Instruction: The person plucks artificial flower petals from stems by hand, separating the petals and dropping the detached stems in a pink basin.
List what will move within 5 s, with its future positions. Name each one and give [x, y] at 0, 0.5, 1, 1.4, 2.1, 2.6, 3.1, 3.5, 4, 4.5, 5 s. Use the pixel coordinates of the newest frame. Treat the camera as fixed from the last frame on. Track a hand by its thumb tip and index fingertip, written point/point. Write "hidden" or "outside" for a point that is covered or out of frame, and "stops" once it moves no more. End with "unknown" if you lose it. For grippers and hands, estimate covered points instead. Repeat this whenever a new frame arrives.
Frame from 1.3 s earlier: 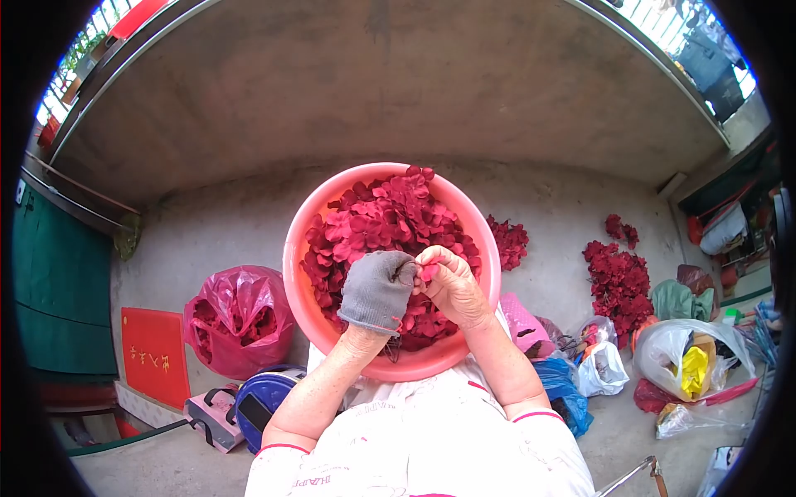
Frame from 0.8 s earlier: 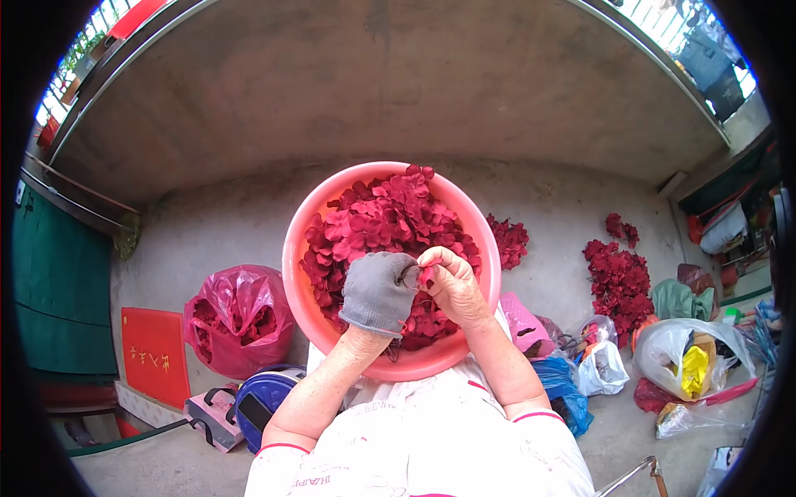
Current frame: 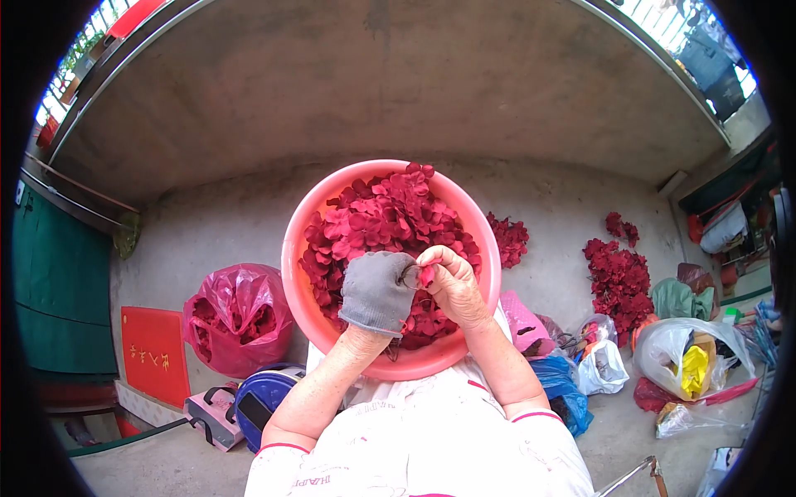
red artificial flower sprig: [420, 313] [423, 308] [431, 312] [437, 302] [427, 306] [425, 300] [423, 308] stops
red fabric petal: hidden hidden hidden hidden [425, 251] [440, 247] [433, 260] [439, 276] [436, 279] [436, 280] [430, 283]
left hand: [411, 269]/[411, 269] [416, 267]/[415, 257] [425, 279]/[429, 270] [419, 273]/[422, 266] [410, 264]/[410, 257] [408, 265]/[406, 258] [407, 264]/[409, 258] [417, 272]/[421, 268] [419, 275]/[420, 277] [416, 274]/[415, 281] [415, 275]/[416, 270]
right hand: [435, 264]/[425, 260] [446, 259]/[435, 254] [438, 278]/[436, 267] [448, 221]/[444, 210] [437, 254]/[425, 245] [442, 249]/[430, 241] [443, 260]/[430, 253] [449, 269]/[437, 264] [446, 275]/[434, 267] [445, 276]/[435, 269] [434, 271]/[429, 268]

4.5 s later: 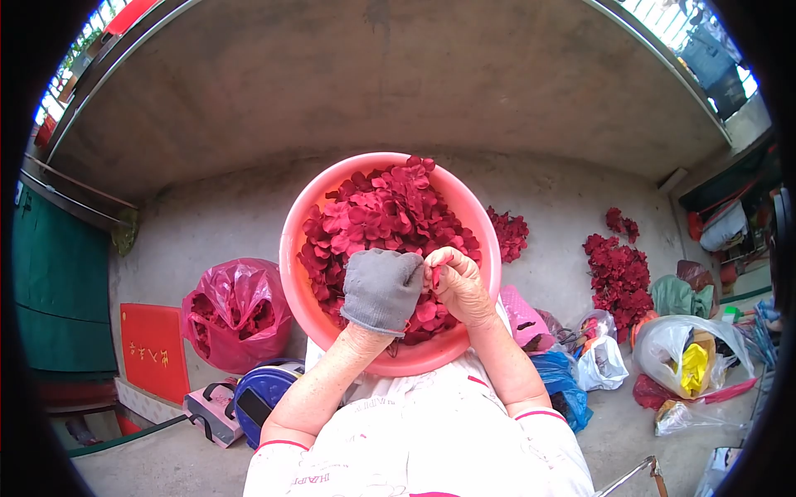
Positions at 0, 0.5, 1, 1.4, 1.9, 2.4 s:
red artificial flower sprig: [424, 309] [423, 307] [437, 300] [431, 303] [417, 276] [413, 274]
left hand: [417, 269]/[415, 275] [415, 270]/[416, 264] [423, 279]/[425, 272] [419, 269]/[418, 263] [394, 251]/[395, 243] [389, 251]/[387, 240]
right hand: [446, 271]/[436, 264] [435, 266]/[429, 262] [463, 255]/[455, 248] [444, 271]/[445, 256] [476, 244]/[474, 239] [460, 264]/[462, 257]

